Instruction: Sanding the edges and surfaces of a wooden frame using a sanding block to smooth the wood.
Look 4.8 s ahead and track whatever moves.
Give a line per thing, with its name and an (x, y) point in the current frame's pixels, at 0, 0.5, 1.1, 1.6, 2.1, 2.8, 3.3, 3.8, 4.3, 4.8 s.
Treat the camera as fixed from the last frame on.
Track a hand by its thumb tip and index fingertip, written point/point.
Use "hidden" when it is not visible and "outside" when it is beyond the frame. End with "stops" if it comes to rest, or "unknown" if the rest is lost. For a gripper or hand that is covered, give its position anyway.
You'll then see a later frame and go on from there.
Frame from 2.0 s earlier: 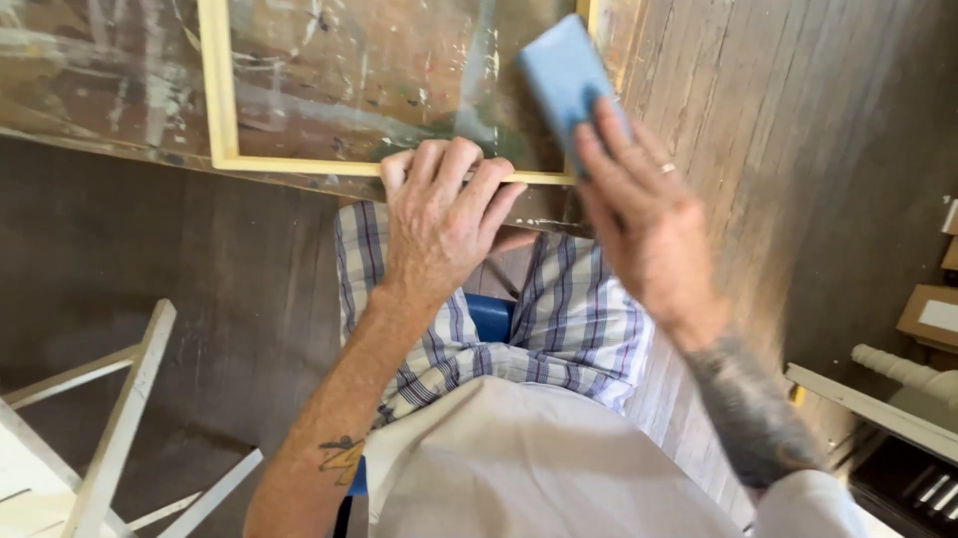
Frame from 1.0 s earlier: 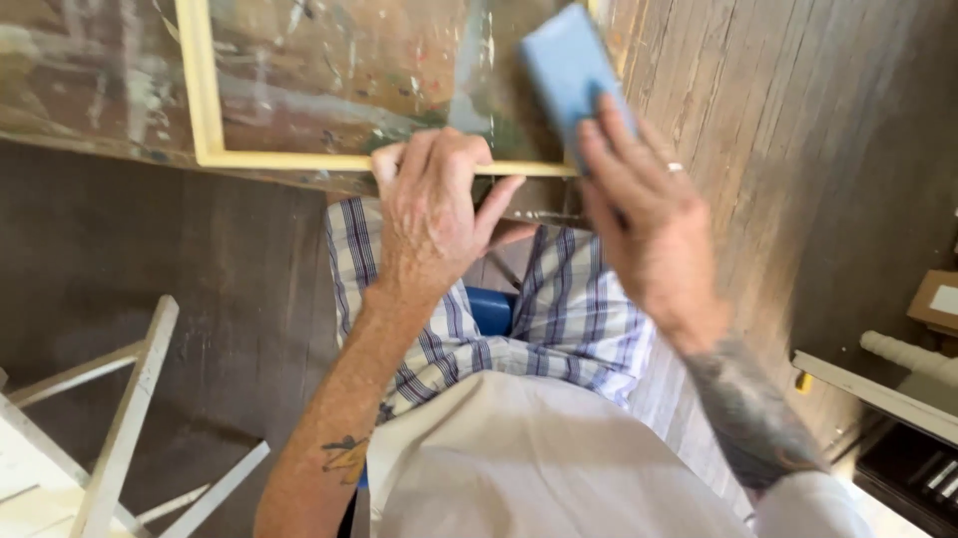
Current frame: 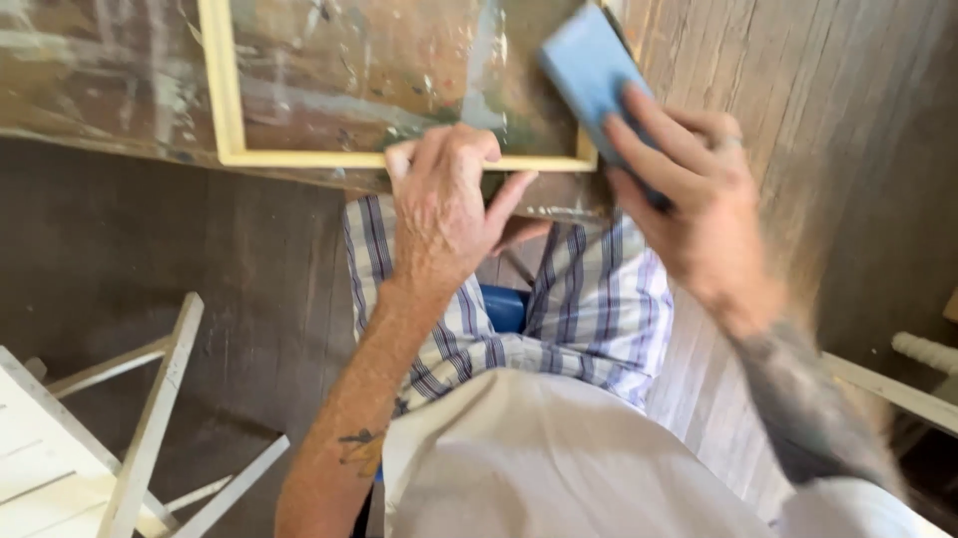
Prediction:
blue sanding block: (608, 96) (619, 110) (569, 105) (594, 94) (593, 95) (601, 146) (579, 154) (564, 155) (558, 130) (562, 117)
right hand: (611, 192)/(613, 140) (609, 194)/(614, 145) (587, 188)/(586, 135) (597, 183)/(599, 131) (594, 187)/(599, 136) (599, 213)/(593, 162) (586, 214)/(585, 160) (585, 210)/(583, 158) (578, 197)/(574, 147) (584, 194)/(582, 142)

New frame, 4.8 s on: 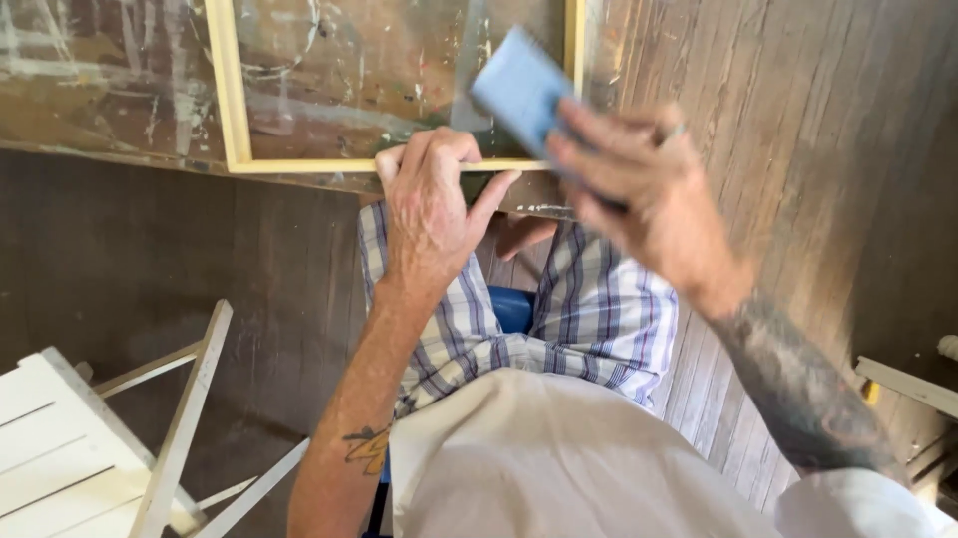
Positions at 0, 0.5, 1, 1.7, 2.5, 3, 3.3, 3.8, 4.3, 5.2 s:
light wooden frame: (400, 75) (402, 75) (401, 66) (408, 64) (403, 73) (402, 24) (416, 15) (424, 37) (409, 52) (400, 69)
blue sanding block: (546, 112) (556, 100) (573, 100) (740, 279) (556, 88) (710, 173) (718, 198) (714, 225) (591, 122) (571, 105)
left hand: (515, 169)/(472, 156) (517, 169)/(471, 154) (515, 171)/(465, 152) (514, 165)/(572, 153) (517, 162)/(508, 160) (521, 170)/(519, 163) (548, 174)/(574, 166) (533, 173)/(585, 162) (514, 170)/(506, 161) (511, 174)/(481, 165)
right hand: (572, 186)/(566, 136) (572, 185)/(566, 132) (585, 189)/(580, 137) (731, 303)/(755, 263) (564, 171)/(568, 112) (707, 207)/(731, 162) (716, 222)/(739, 183) (733, 242)/(743, 204) (600, 217)/(609, 166) (582, 203)/(568, 163)

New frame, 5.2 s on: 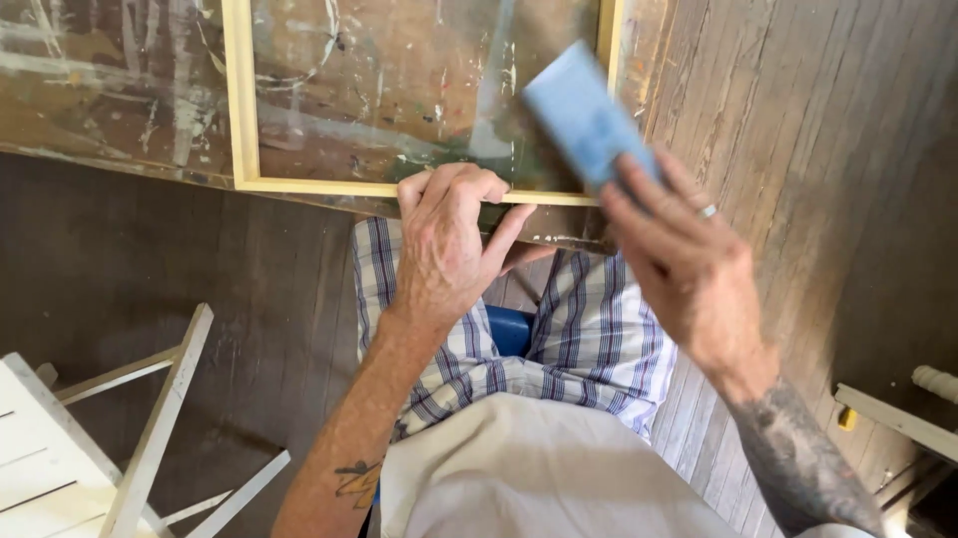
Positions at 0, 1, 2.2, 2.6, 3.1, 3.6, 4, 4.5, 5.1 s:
light wooden frame: (422, 87) (425, 98) (424, 95) (427, 99) (422, 92) (421, 95) (420, 94) (422, 86) (447, 73)
blue sanding block: (599, 134) (560, 140) (591, 149) (612, 116) (605, 149) (574, 166) (598, 107) (640, 194) (758, 292)
left hand: (531, 201)/(502, 191) (530, 199)/(499, 190) (532, 199)/(501, 192) (533, 200)/(499, 192) (526, 198)/(496, 190) (526, 199)/(495, 187) (525, 199)/(493, 190) (524, 199)/(493, 184) (538, 209)/(596, 206)
right hand: (603, 234)/(593, 194) (596, 219)/(577, 192) (608, 231)/(599, 197) (620, 207)/(617, 171) (632, 241)/(622, 205) (603, 257)/(593, 222) (636, 211)/(611, 182) (681, 292)/(677, 258) (752, 328)/(778, 298)

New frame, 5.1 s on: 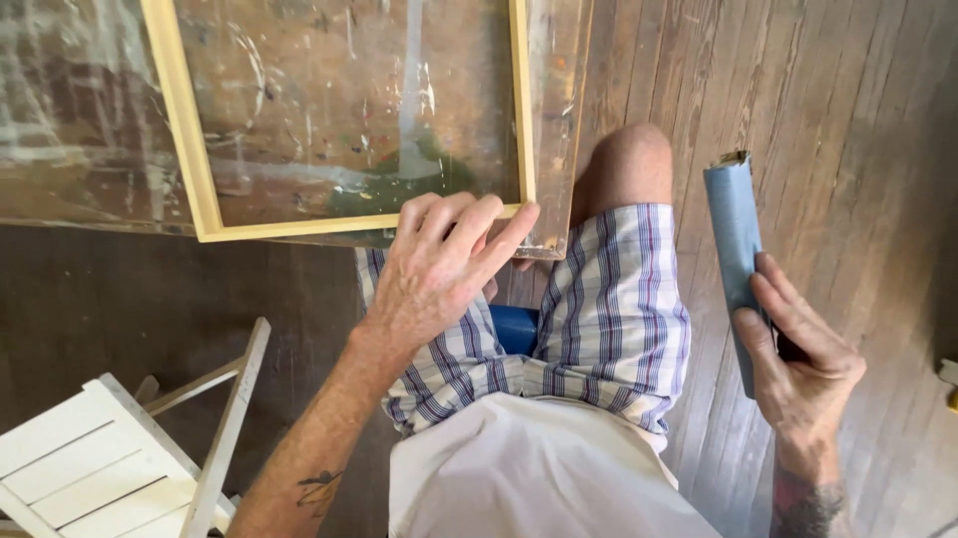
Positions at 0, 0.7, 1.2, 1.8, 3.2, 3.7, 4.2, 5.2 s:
light wooden frame: (352, 102) (353, 43) (334, 106) (319, 131) (320, 130) (319, 136) (320, 137) (324, 115)
blue sanding block: (742, 275) (818, 276) (733, 262) (526, 139) (545, 172) (507, 150) (537, 128) (526, 181)
left hand: (473, 216)/(525, 207) (434, 178)/(448, 148) (531, 201)/(571, 174) (486, 202)/(474, 197) (492, 210)/(475, 201) (489, 207)/(453, 191) stops
right hand: (739, 315)/(764, 280) (867, 311)/(838, 229) (778, 295)/(749, 228) (571, 244)/(555, 202) (579, 256)/(560, 218) (568, 238)/(542, 207) (579, 229)/(561, 194) (575, 262)/(550, 223)

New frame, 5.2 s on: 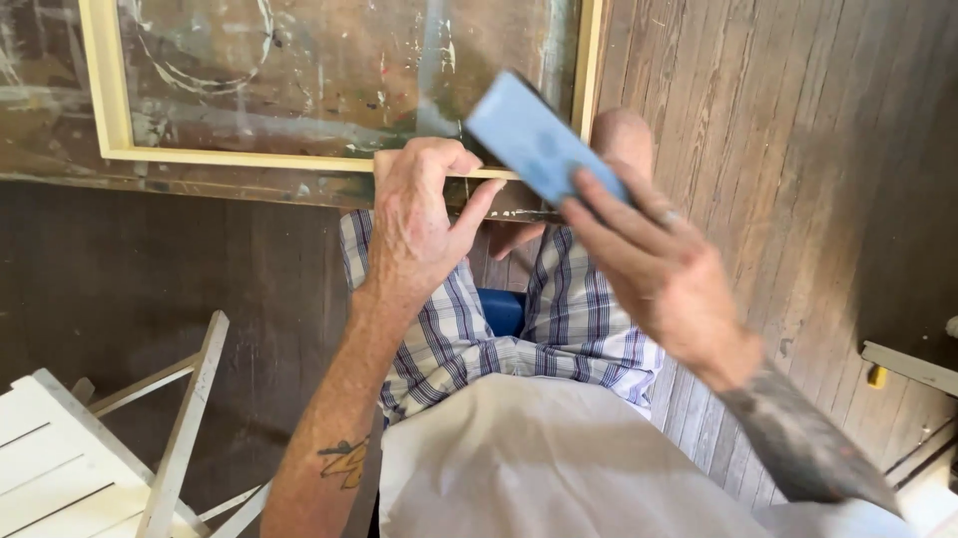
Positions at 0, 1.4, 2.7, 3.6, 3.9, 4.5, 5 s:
light wooden frame: (344, 78) (347, 94) (378, 61) (384, 40) (390, 14) (378, 89) (378, 100)
blue sanding block: (548, 152) (540, 126) (742, 250) (739, 248) (799, 250) (742, 237) (679, 199)
left hand: (494, 183)/(466, 163) (494, 180)/(461, 162) (544, 177)/(583, 173) (582, 138)/(561, 117) (604, 74)/(614, 17) (526, 198)/(554, 166) (514, 194)/(486, 166)
right hand: (592, 233)/(573, 193) (597, 217)/(571, 182) (739, 293)/(759, 255) (736, 291)/(758, 252) (814, 292)/(830, 244) (794, 277)/(759, 202) (691, 262)/(704, 202)

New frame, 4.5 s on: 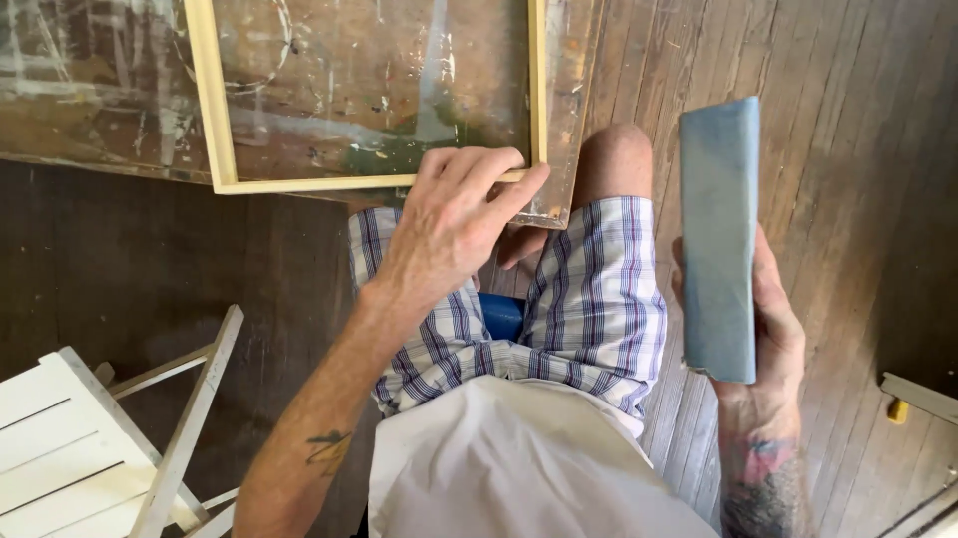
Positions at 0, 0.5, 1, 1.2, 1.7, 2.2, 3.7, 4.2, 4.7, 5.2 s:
light wooden frame: (374, 82) (374, 93) (366, 95) (363, 94) (366, 85) (371, 67) (373, 50) stops
blue sanding block: (720, 239) (654, 197) (544, 108) (520, 136) (513, 134) (515, 113) (543, 150) (520, 154) (496, 132) (545, 104)
left hand: (514, 193)/(539, 162) (500, 187)/(474, 159) (485, 182)/(464, 182) (486, 184)/(463, 184) (485, 183)/(464, 181) (486, 181)/(468, 180) (487, 184)/(465, 179) stops
right hand: (765, 277)/(741, 207) (663, 257)/(678, 200) (569, 207)/(552, 176) (560, 222)/(540, 185) (568, 212)/(544, 179) (563, 204)/(543, 167) (592, 226)/(552, 187) (586, 226)/(542, 186) (559, 209)/(526, 171) (558, 212)/(551, 163)

